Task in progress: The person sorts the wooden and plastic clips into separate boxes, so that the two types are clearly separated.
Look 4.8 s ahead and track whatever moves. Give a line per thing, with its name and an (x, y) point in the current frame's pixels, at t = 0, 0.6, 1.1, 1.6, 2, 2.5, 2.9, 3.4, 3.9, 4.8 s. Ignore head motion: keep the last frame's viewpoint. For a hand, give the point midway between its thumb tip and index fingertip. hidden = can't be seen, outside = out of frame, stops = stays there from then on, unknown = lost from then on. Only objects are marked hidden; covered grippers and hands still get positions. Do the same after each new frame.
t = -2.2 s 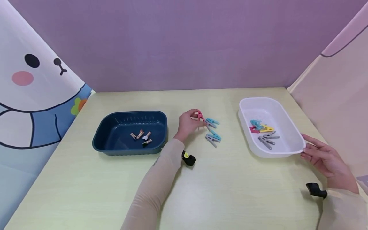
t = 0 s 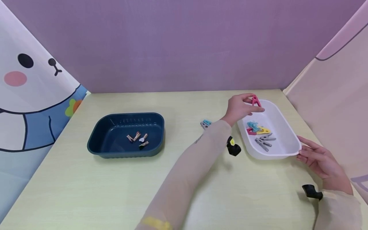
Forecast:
red plastic clip: (256, 101) (267, 111) (266, 120) (266, 124) stops
left hand: (258, 101) (271, 115) (268, 123) (263, 123) (265, 118) (256, 114) (238, 116) (218, 124) (207, 133) (204, 142)

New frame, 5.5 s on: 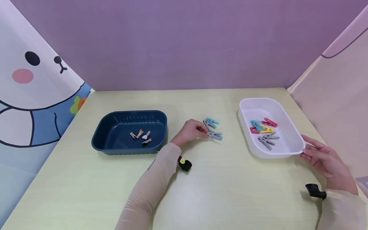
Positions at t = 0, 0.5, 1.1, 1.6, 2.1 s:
gray plastic clip: (214, 135) (222, 126) (237, 114) (250, 104) (256, 97)
left hand: (207, 135) (214, 125) (229, 115) (242, 105) (248, 100)

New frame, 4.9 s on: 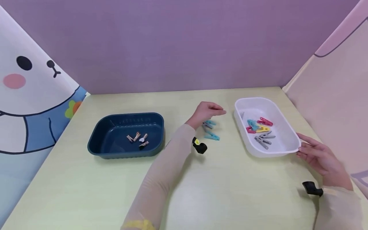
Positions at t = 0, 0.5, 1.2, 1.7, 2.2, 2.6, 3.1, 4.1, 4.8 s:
light blue plastic clip: (212, 135) (212, 135) (213, 136) (213, 137) (214, 136) (216, 135) (223, 127) (236, 109) (247, 103)
left hand: (224, 111) (214, 126) (207, 134) (207, 137) (208, 136) (210, 134) (216, 127) (230, 110) (242, 104)

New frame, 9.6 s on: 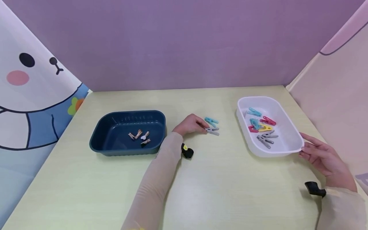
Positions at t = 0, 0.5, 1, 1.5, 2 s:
gray plastic clip: (212, 131) (213, 126) (218, 119) (226, 115) (241, 111)
left hand: (207, 131) (208, 125) (212, 119) (221, 115) (234, 111)

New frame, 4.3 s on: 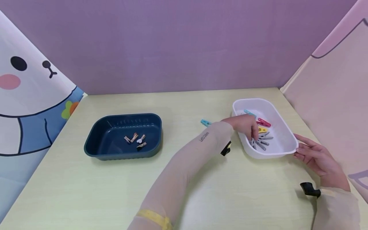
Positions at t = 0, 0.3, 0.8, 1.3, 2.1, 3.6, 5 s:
light blue plastic clip: (206, 123) (206, 123) (206, 123) (206, 123) (206, 123) (209, 124) (220, 110)
left hand: (253, 141) (254, 140) (259, 135) (248, 124) (210, 116) (204, 124) (216, 110)

